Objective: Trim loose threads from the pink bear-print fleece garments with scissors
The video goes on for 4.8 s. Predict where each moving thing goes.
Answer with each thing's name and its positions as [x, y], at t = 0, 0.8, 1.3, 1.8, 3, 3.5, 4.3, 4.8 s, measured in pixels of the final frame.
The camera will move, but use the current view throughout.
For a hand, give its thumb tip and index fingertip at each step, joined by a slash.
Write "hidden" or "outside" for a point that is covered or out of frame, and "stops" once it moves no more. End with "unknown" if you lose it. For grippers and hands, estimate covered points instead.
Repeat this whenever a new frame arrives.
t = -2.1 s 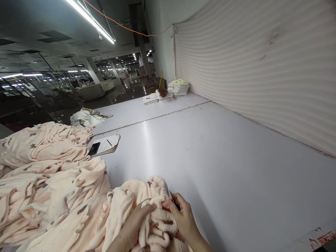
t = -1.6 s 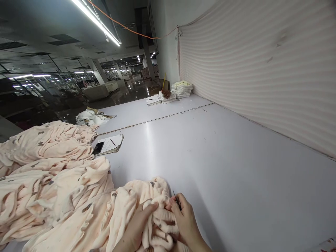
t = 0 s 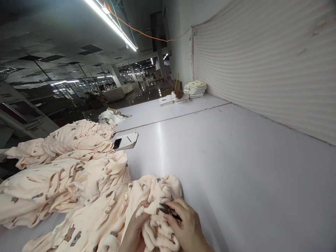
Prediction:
black thread snips: [169, 211] [183, 204] [140, 226] [145, 223] [159, 165] [187, 180] [172, 191] [170, 188]
pink bear-print fleece garment bundle: [123, 217] [115, 213] [89, 249] outside [102, 224] [135, 210] [128, 206] [126, 208]
left hand: [153, 210]/[149, 210] [83, 205]/[92, 191] [82, 243]/[87, 225] outside/[129, 236] unknown
right hand: [168, 214]/[164, 205] [179, 199]/[180, 205] [125, 242]/[133, 217] [136, 229]/[137, 220] [155, 166]/[155, 168] [183, 179]/[182, 180] [172, 193]/[168, 189] [170, 190]/[166, 188]

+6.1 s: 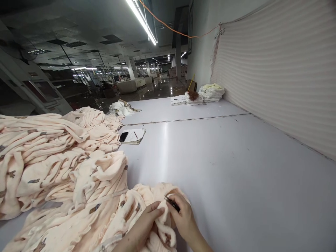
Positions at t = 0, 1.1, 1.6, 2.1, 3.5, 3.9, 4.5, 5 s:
black thread snips: [173, 204] [183, 199] [171, 213] [173, 215] hidden hidden [114, 162] [114, 162]
pink bear-print fleece garment bundle: [126, 219] [130, 214] [124, 217] [120, 221] hidden [261, 146] stops
white paper notepad: [133, 136] [133, 136] [133, 136] [133, 136] [133, 136] [133, 136] [127, 135] [130, 147]
red pencil: [136, 135] [136, 135] [136, 135] [136, 135] [136, 135] [136, 135] [136, 135] [135, 146]
left hand: [165, 209]/[166, 208] [148, 200]/[153, 198] [169, 208]/[164, 200] [164, 213]/[159, 203] unknown
right hand: [170, 204]/[167, 203] [177, 199]/[177, 200] [161, 215]/[164, 209] [173, 217]/[170, 212] unknown

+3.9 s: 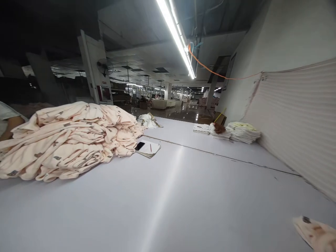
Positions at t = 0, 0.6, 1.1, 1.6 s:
white paper notepad: [149, 148] [141, 144] [140, 156] [141, 158]
red pencil: [151, 147] [151, 147] [145, 158] [153, 156]

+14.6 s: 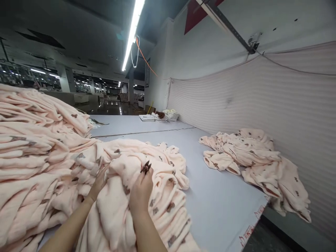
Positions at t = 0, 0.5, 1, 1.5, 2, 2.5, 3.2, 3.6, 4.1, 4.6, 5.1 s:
black thread snips: [146, 168] [169, 187] [208, 218] [183, 205] [184, 224] [184, 207] [181, 218] [186, 210] [199, 200] [199, 206] [190, 229]
pink bear-print fleece garment bundle: [139, 193] [135, 208] [151, 204] [149, 193] [145, 200] [148, 199] [151, 200] [152, 200] [152, 200] [152, 200] [152, 197]

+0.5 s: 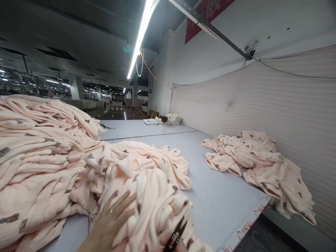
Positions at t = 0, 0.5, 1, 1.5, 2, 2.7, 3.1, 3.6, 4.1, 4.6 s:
black thread snips: [170, 179] [201, 201] [183, 194] [182, 206] [183, 194] [180, 202] [184, 196] [196, 190] [196, 195] [188, 214]
pink bear-print fleece garment bundle: [143, 196] [155, 189] [154, 182] [151, 187] [153, 185] [156, 184] stops

